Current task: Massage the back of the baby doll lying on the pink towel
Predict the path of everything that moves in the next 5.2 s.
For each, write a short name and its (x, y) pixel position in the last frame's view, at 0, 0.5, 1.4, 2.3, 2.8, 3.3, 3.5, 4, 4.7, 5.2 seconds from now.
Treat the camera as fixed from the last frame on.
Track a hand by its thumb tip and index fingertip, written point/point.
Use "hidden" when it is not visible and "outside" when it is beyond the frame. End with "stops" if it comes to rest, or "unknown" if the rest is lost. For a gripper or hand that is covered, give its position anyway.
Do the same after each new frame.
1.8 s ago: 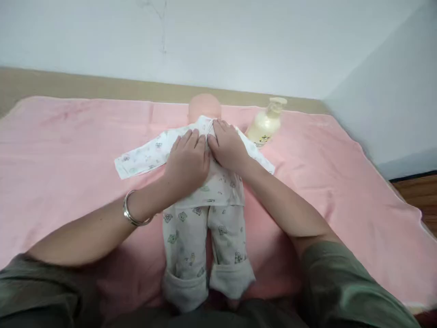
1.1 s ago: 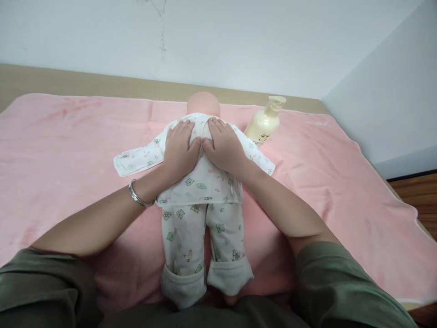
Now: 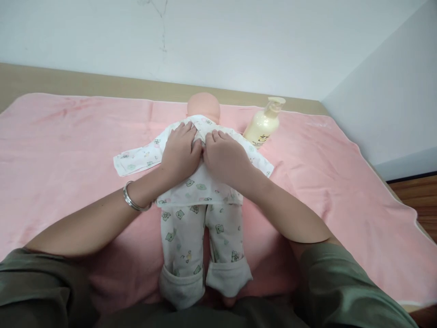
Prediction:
left hand: (199, 139)/(205, 133) (196, 137)/(202, 130) (197, 136)/(205, 127) (202, 147)/(207, 131) (196, 137)/(196, 123) (198, 147)/(201, 127) (198, 146)/(200, 124) (197, 143)/(201, 123) (196, 135)/(199, 121) (205, 150)/(203, 131)
right hand: (206, 146)/(207, 141) (204, 145)/(204, 129) (203, 145)/(201, 127) (210, 131)/(210, 126) (201, 143)/(202, 126) (206, 135)/(209, 118) (207, 135)/(209, 118) (206, 135)/(209, 118) (196, 149)/(201, 127) (208, 132)/(210, 117)

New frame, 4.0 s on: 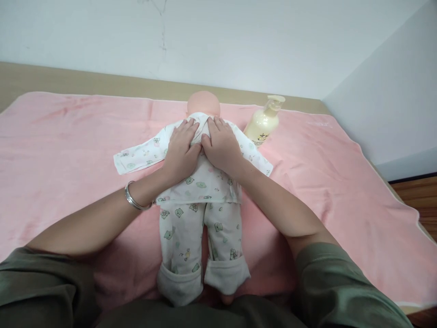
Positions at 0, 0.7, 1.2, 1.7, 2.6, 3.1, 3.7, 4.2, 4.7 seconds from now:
left hand: (197, 142)/(201, 122) (195, 133)/(199, 120) (205, 149)/(203, 130) (196, 135)/(196, 123) (197, 140)/(196, 123) (203, 145)/(200, 130) (196, 135)/(200, 131) (194, 130)/(197, 120) (195, 132)/(199, 122)
right hand: (206, 134)/(209, 117) (195, 148)/(201, 126) (208, 130)/(210, 116) (201, 138)/(200, 121) (203, 138)/(204, 120) (209, 131)/(210, 115) (203, 141)/(202, 124) (199, 148)/(200, 130) (202, 137)/(203, 118)

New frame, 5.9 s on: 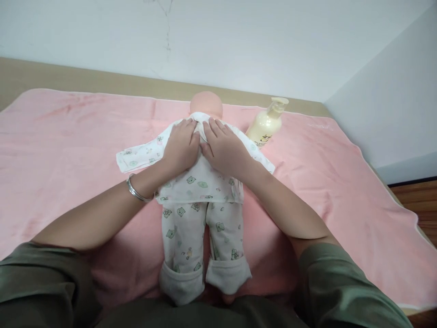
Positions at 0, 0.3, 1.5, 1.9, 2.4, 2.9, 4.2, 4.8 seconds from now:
right hand: (203, 142)/(203, 122) (205, 139)/(204, 123) (208, 139)/(204, 135) (208, 140)/(209, 124) (205, 139)/(206, 118) (205, 139)/(206, 119) (205, 143)/(203, 127) (208, 139)/(204, 123)

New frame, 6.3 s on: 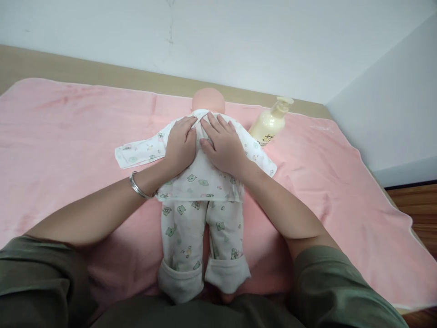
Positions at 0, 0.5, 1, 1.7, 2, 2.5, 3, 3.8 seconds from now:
left hand: (192, 128)/(201, 120) (192, 130)/(201, 120) (193, 130)/(200, 121) (195, 133)/(201, 121) (206, 143)/(205, 124) (206, 142)/(206, 125) (201, 135)/(200, 120) (206, 140)/(209, 125)

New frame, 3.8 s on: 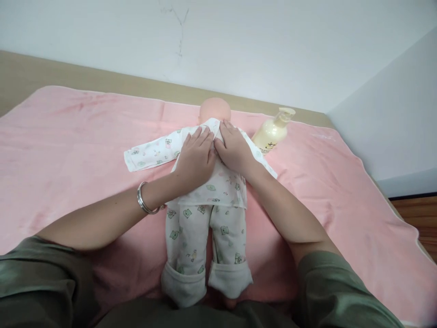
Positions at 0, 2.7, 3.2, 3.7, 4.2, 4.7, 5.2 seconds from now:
left hand: (211, 146)/(214, 131) (202, 140)/(208, 127) (206, 137)/(205, 127) (220, 87)/(225, 90) (260, 76)/(276, 94) (249, 105)/(270, 109) (157, 56)/(185, 38)
right hand: (217, 137)/(219, 121) (212, 142)/(202, 132) (202, 151)/(193, 151) (308, 82)/(298, 55) (271, 93)/(273, 76) (260, 103)/(258, 110) (265, 104)/(264, 116)

